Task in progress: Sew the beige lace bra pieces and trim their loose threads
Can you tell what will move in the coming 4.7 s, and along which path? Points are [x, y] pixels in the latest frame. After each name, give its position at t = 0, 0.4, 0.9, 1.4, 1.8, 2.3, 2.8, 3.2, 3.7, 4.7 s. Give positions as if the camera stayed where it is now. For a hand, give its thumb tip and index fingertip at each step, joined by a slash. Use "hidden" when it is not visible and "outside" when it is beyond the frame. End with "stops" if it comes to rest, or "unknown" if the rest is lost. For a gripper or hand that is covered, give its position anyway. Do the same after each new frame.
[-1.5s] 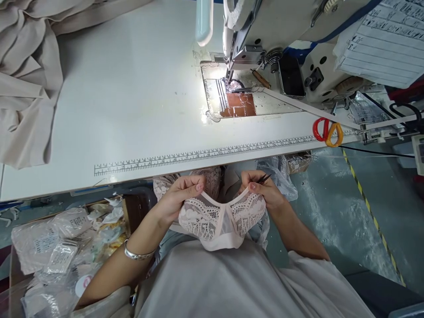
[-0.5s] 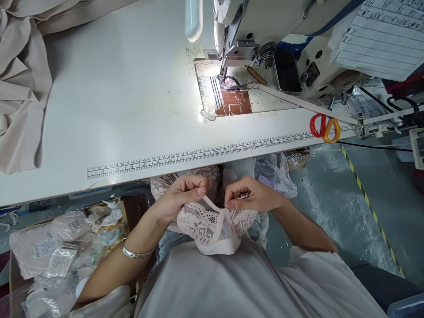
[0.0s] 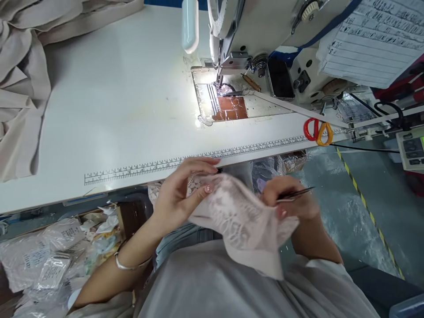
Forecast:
beige lace bra piece: [242, 221] [230, 191] [219, 189] [215, 200] [213, 196] [218, 195] [231, 213] [234, 203] [236, 202] [232, 204]
small black thread snips: [295, 194] [249, 199] [238, 198] [263, 192] [266, 185] [276, 180] [241, 200] [256, 197] [264, 186] [241, 188]
left hand: [212, 186]/[213, 178] [228, 202]/[232, 193] [214, 195]/[213, 197] [191, 192]/[189, 189] [188, 188]/[186, 189] [189, 192]/[186, 191] [229, 204]/[223, 211] [223, 198]/[217, 206] [225, 197]/[219, 207] [237, 193]/[238, 197]
right hand: [275, 216]/[271, 217] [229, 198]/[231, 205] [235, 183]/[229, 186] [248, 196]/[250, 199] [249, 180]/[254, 185] [256, 181]/[259, 187] [223, 207]/[228, 203] [239, 203]/[242, 197] [244, 188]/[253, 192] [237, 188]/[232, 186]

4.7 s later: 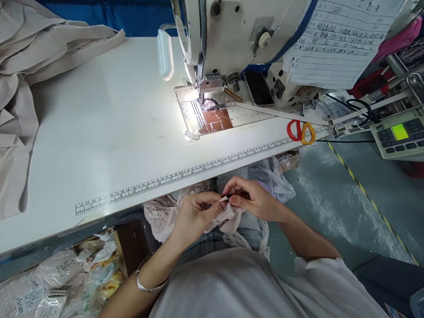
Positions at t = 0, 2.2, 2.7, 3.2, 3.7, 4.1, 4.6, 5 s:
beige lace bra piece: [227, 214] [193, 205] stops
beige lace bra piece: hidden hidden hidden hidden [183, 154] [176, 151] [175, 160] [175, 160]
small black thread snips: [232, 197] [221, 188] [216, 194] [211, 181] [203, 162] [195, 141] [180, 156] [180, 156]
right hand: [228, 199]/[224, 196] [225, 187]/[220, 185] [220, 195]/[217, 193] [223, 166]/[206, 179] [187, 160]/[186, 172] [174, 137]/[192, 149] [172, 160]/[186, 157] [176, 152]/[182, 156]

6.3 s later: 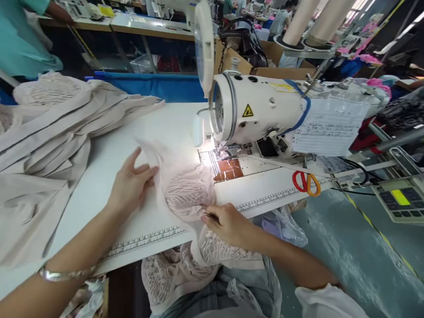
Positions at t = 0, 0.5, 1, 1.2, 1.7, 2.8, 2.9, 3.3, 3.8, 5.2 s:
beige lace bra piece: [197, 216] [232, 207] [233, 202] [233, 202] [234, 204] [233, 203] [233, 203] [233, 202] [233, 202] [221, 197]
small black thread snips: [212, 216] [235, 190] [230, 163] [229, 165] [224, 171] [222, 171] [222, 171] [222, 172] [222, 172] [237, 191]
left hand: [160, 162]/[147, 154] [225, 203]/[232, 193] [219, 178]/[222, 168] [222, 185]/[216, 167] [222, 184]/[217, 176] [221, 182]/[217, 176] [221, 182]/[216, 176] [221, 181]/[218, 165] [221, 179]/[218, 164] [218, 185]/[219, 178]
right hand: [203, 220]/[212, 227] [232, 192]/[236, 194] [225, 163]/[226, 166] [225, 165]/[226, 167] [222, 167]/[222, 168] [223, 168]/[218, 163] [223, 168]/[218, 163] [228, 170]/[218, 162] [228, 169]/[220, 164] [231, 182]/[238, 189]

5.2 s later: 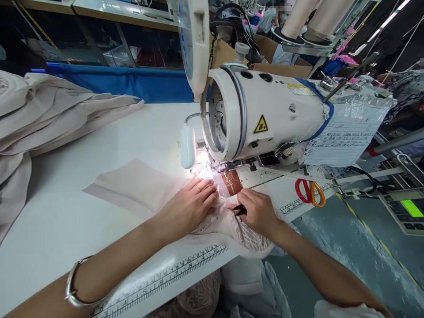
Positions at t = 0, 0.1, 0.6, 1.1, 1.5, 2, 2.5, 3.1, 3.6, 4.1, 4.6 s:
beige lace bra piece: [222, 221] [223, 216] [223, 209] [222, 204] [223, 201] [224, 201] [225, 200] [220, 190] [217, 185] [213, 183] [212, 179]
small black thread snips: [240, 210] [241, 201] [231, 191] [231, 188] [232, 186] [239, 182] [243, 196] [235, 186] stops
left hand: [217, 206]/[218, 196] [217, 203]/[219, 196] [216, 203]/[214, 198] [216, 203]/[214, 194] [215, 203]/[215, 190] [215, 200]/[216, 188] [217, 200]/[214, 194] [215, 194]/[213, 180] [208, 191]/[213, 184] [198, 183]/[210, 183] [196, 180]/[208, 181]
right hand: [232, 200]/[240, 207] [235, 193]/[235, 194] [237, 190]/[218, 177] [235, 184]/[216, 179] [236, 182]/[217, 181] [234, 187]/[229, 178] [248, 191]/[227, 188] [241, 182]/[221, 179] [241, 182]/[221, 176] [239, 183]/[219, 176] [236, 184]/[224, 178]

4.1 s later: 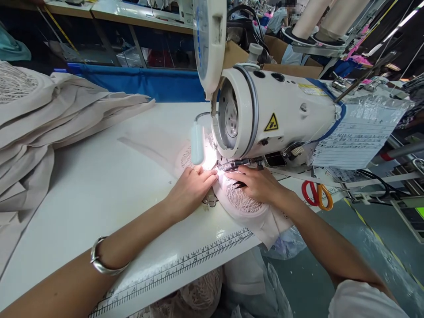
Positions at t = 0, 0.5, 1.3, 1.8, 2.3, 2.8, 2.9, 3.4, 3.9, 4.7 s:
small black thread snips: [240, 185] [238, 184] [237, 176] [235, 169] [236, 183] [235, 185] [235, 185] [233, 184] [235, 181] [240, 190]
left hand: [204, 181]/[215, 181] [202, 177]/[214, 179] [204, 176]/[214, 179] [222, 197]/[223, 183] [215, 190]/[223, 181] [211, 189]/[222, 178] [211, 188]/[221, 177] [208, 181]/[217, 173] [224, 196]/[230, 186] [225, 192]/[225, 191]
right hand: [244, 183]/[225, 175] [241, 183]/[230, 177] [232, 181]/[235, 174] [231, 172]/[232, 170] [243, 177]/[228, 174] [244, 178]/[225, 175] [243, 178]/[224, 175] [241, 179]/[227, 178] [241, 180]/[225, 176] [237, 177]/[225, 182]

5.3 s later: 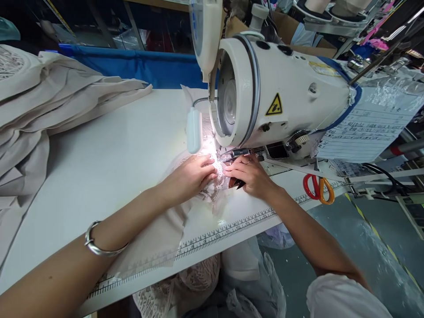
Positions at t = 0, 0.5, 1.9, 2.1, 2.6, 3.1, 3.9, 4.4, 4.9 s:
beige lace bra piece: [205, 172] [198, 166] [198, 159] [198, 156] [196, 156] [195, 154] [176, 145] [175, 142] [177, 136]
left hand: [215, 172]/[214, 177] [209, 182]/[220, 179] [213, 179]/[219, 171] [215, 178]/[217, 175] [213, 182]/[224, 176] [205, 175]/[222, 172] [199, 162]/[214, 159] [208, 164]/[212, 155] [189, 151]/[196, 146]
right hand: [235, 172]/[223, 175] [236, 172]/[222, 173] [236, 172]/[223, 175] [236, 171]/[222, 174] [233, 173]/[225, 176] [242, 172]/[227, 175] [242, 171]/[232, 169] unknown

